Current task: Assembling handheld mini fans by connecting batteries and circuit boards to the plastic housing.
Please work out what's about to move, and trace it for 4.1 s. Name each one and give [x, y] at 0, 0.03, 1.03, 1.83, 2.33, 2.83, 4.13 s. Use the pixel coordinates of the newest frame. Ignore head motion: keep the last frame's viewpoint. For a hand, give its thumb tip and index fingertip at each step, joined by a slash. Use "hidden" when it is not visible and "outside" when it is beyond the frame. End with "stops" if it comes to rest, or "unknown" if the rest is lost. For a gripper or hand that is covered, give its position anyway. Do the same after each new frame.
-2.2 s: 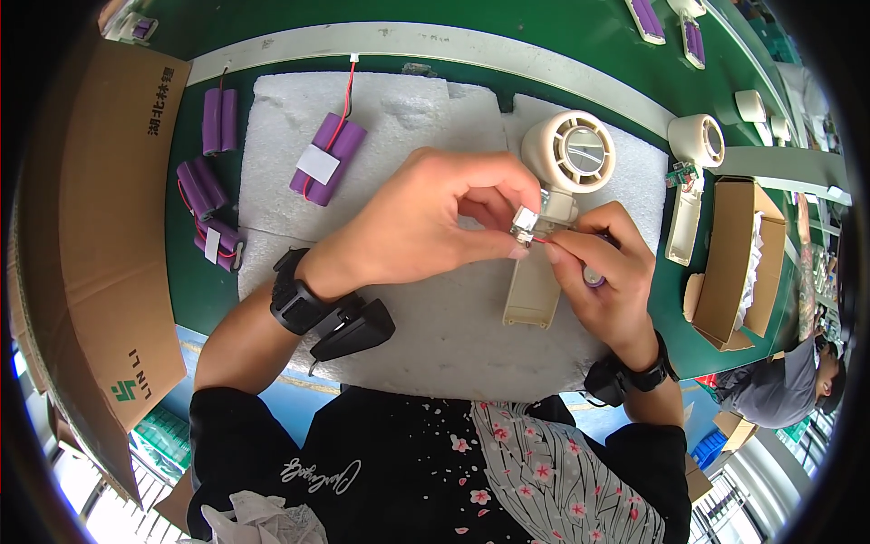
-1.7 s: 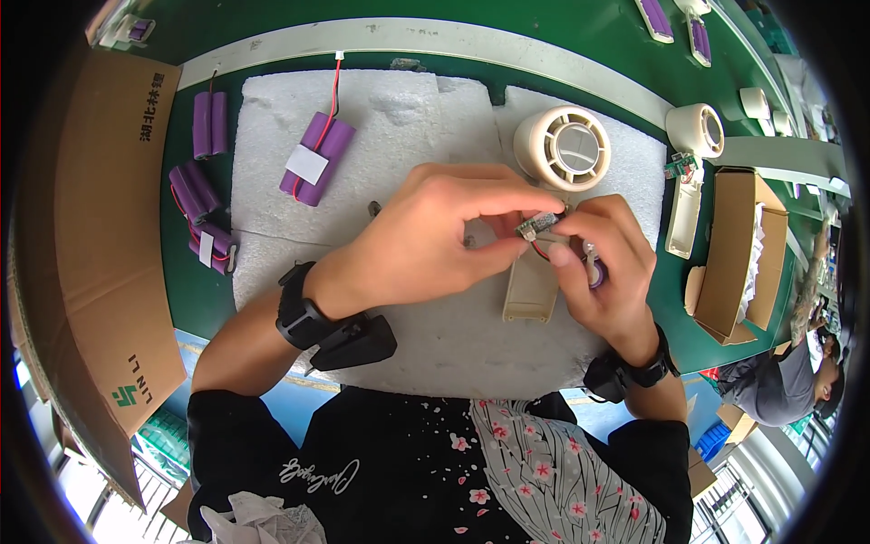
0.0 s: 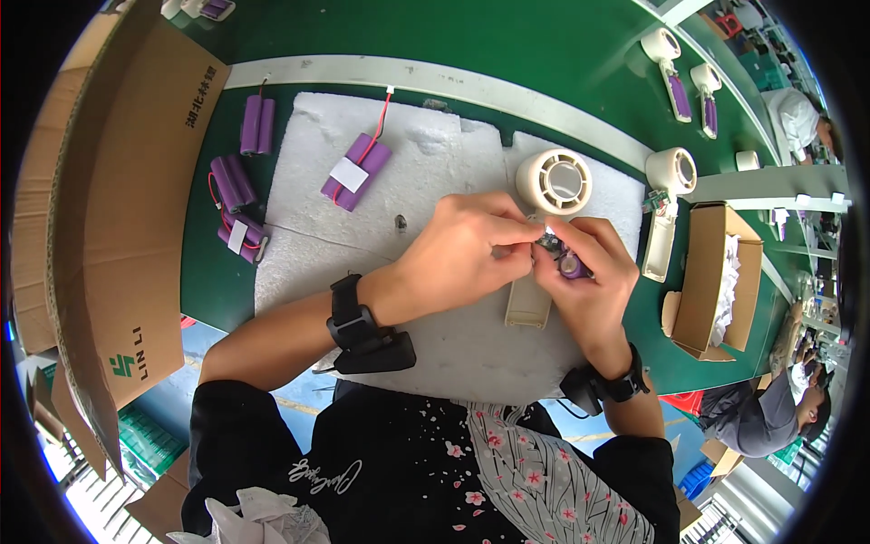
purple battery pack: [574, 265] [573, 265] [577, 267] [585, 268] [594, 246] [566, 242] [564, 243]
small green circuit board: [548, 241] [548, 240] [543, 239] [549, 230] [554, 236] [523, 209] [522, 216]
left hand: [522, 248]/[543, 230] [522, 248]/[542, 231] [514, 247]/[547, 222] [527, 226]/[553, 211] [523, 241]/[559, 238] [495, 218]/[533, 199] [493, 229]/[529, 207]
right hand: [540, 253]/[553, 218] [540, 252]/[552, 218] [547, 249]/[556, 227] [557, 244]/[563, 224] [556, 241]/[569, 235] [572, 255]/[566, 218] [582, 266]/[586, 251]

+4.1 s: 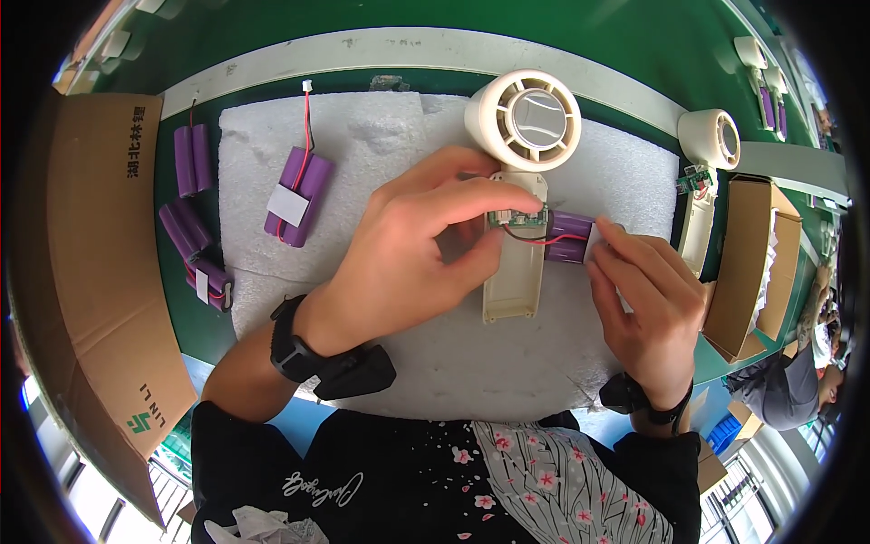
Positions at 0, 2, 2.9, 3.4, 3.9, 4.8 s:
purple battery pack: [576, 239] [576, 239] [589, 236] [585, 241] [583, 239] [588, 317]
left hand: [483, 234]/[525, 206] [489, 232]/[534, 206] [497, 223]/[539, 201] [491, 227]/[535, 205] [498, 227]/[530, 199] [509, 229]/[531, 199]
right hand: [598, 268]/[603, 253] [602, 266]/[606, 256] [611, 261]/[619, 247] [607, 253]/[617, 246] [622, 255]/[630, 191] [607, 391]/[557, 239]

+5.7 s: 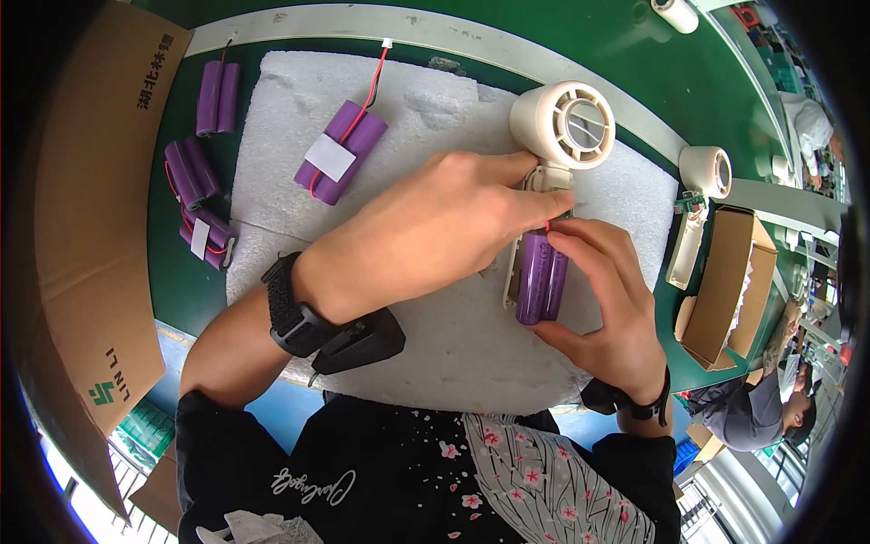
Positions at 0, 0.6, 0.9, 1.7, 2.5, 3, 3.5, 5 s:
cream mini fan housing: [551, 181] [549, 175] [547, 166] [564, 175] outside stops
purple battery pack: [541, 277] [539, 266] [535, 252] [545, 261] outside stops
cream mini fan housing: hidden hidden hidden hidden outside outside outside [601, 120]
left hand: [517, 221]/[565, 198] [524, 225]/[567, 198] [534, 242]/[573, 201] [528, 261]/[570, 196] [500, 117]/[532, 50] [469, 104]/[500, 78] [498, 121]/[535, 110] [492, 90]/[508, 80]
right hand: [541, 322]/[550, 241] [546, 317]/[549, 260] [543, 313]/[554, 271] [528, 298]/[547, 214] [614, 156]/[629, 110] outside outside [609, 128]/[618, 76]

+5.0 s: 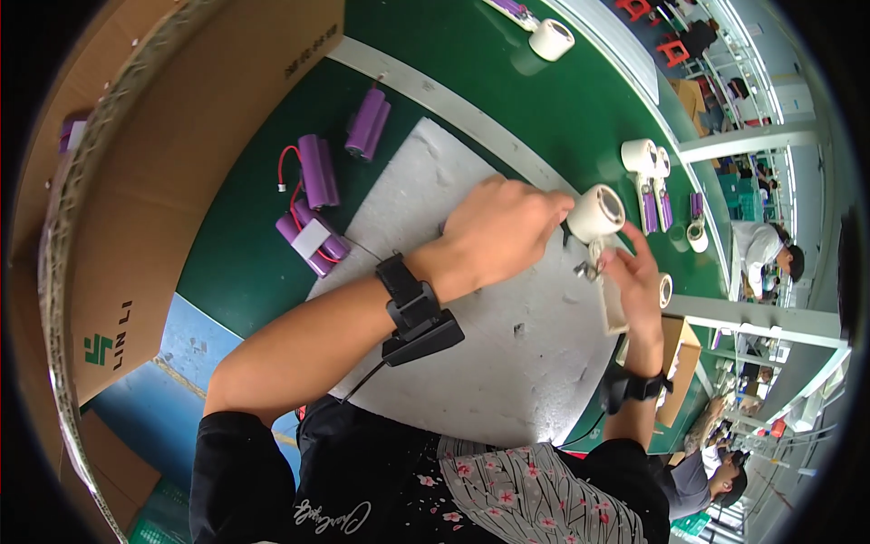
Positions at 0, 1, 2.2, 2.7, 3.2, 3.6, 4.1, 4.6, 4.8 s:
cream mini fan housing: [600, 249] [559, 302] stops
purple battery pack: hidden [629, 331] [561, 364] [556, 363] [555, 367] [555, 365] [554, 366] [558, 366] [574, 366]
small green circuit board: [587, 271] [552, 312] [530, 321] [528, 319] [528, 316] [528, 316] [538, 323] [547, 330] [551, 333]
left hand: [554, 219]/[562, 214] [546, 329]/[576, 296] [532, 327]/[554, 316] [520, 326]/[552, 319] [514, 318]/[546, 317] [515, 316]/[546, 318] [514, 329]/[547, 334] [525, 340]/[564, 326] [533, 338]/[572, 324]
right hand: [599, 253]/[611, 219] [588, 326]/[605, 320] [538, 339]/[556, 337] [536, 337]/[555, 336] [533, 345]/[551, 341] [531, 351]/[550, 343] [531, 357]/[548, 345] [537, 355]/[551, 344] [546, 343]/[566, 330]

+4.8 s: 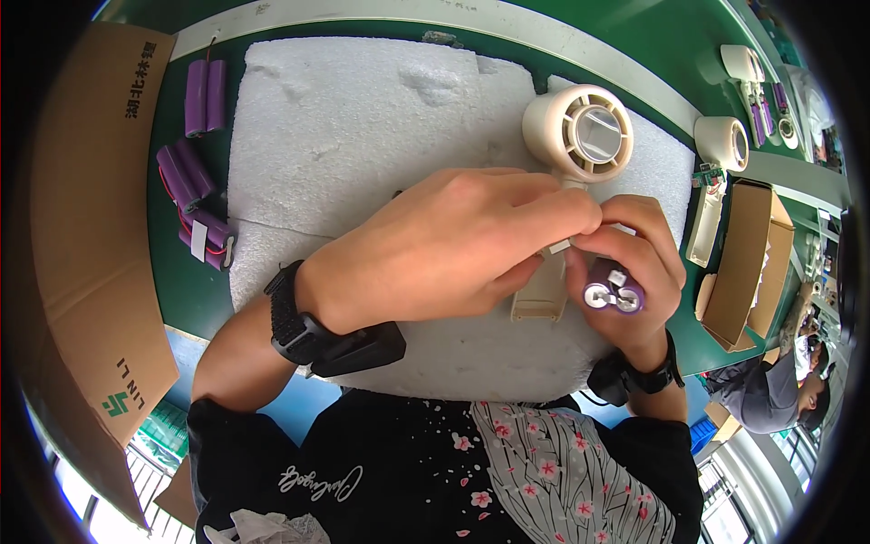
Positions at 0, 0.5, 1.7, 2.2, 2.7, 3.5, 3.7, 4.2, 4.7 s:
purple battery pack: [613, 288] [615, 278] [625, 271] [638, 257] [632, 264] [619, 270] [613, 274] [609, 272] [633, 239]
small green circuit board: [559, 245] [555, 239] [559, 223] [567, 218] [565, 220] [560, 217] [557, 218] [570, 219] [567, 208]
left hand: [533, 256]/[584, 228] [525, 245]/[576, 204] [537, 241]/[571, 198] [534, 239]/[581, 198] [535, 236]/[572, 202] [533, 229]/[572, 197] [539, 232]/[575, 197] [543, 220]/[581, 193] [544, 232]/[585, 217]
right hand: [564, 256]/[582, 237] [564, 251]/[576, 229] [566, 235]/[585, 215] [572, 234]/[594, 209] [568, 236]/[588, 210] [570, 231]/[586, 211] [571, 236]/[581, 203] [564, 238]/[580, 208] [574, 232]/[606, 207]

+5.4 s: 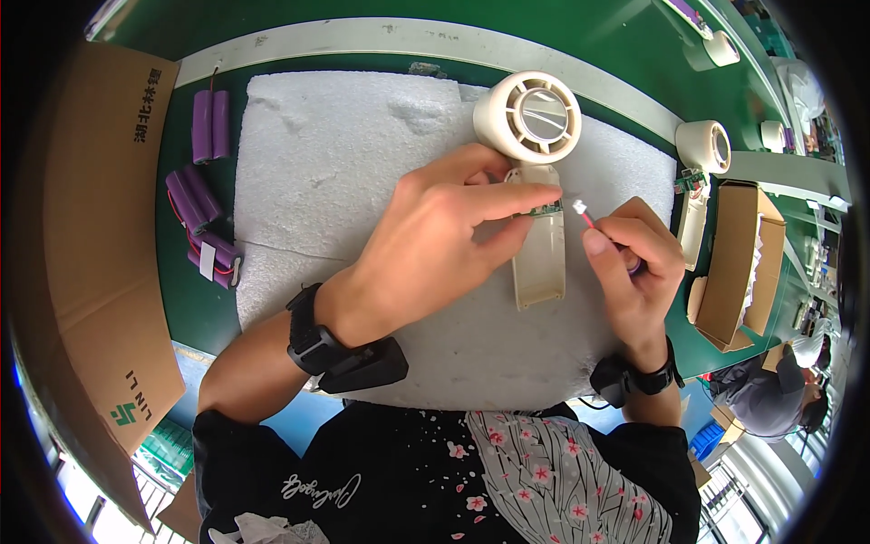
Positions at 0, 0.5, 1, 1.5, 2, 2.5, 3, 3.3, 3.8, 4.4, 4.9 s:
purple battery pack: [628, 258] [604, 269] [601, 261] [598, 263] [599, 264] [594, 271] [590, 274] [587, 276] [580, 285] [588, 271] [584, 266]
small green circuit board: [545, 208] [552, 216] [543, 214] [545, 221] [545, 220] [547, 220] [542, 221] [541, 220] [549, 221] [542, 241] [547, 246]
left hand: [513, 225]/[556, 197] [526, 230]/[552, 196] [538, 230]/[554, 195] [528, 231]/[552, 203] [526, 227]/[555, 203] [515, 238]/[553, 204] [508, 238]/[557, 205] [509, 239]/[556, 205] [512, 235]/[560, 201] [511, 250]/[558, 221] [507, 250]/[560, 227]
right hand: [582, 235]/[590, 228] [556, 241]/[561, 231] [556, 238]/[560, 222] [554, 238]/[561, 223] [550, 240]/[551, 222] [548, 248]/[549, 234] unknown

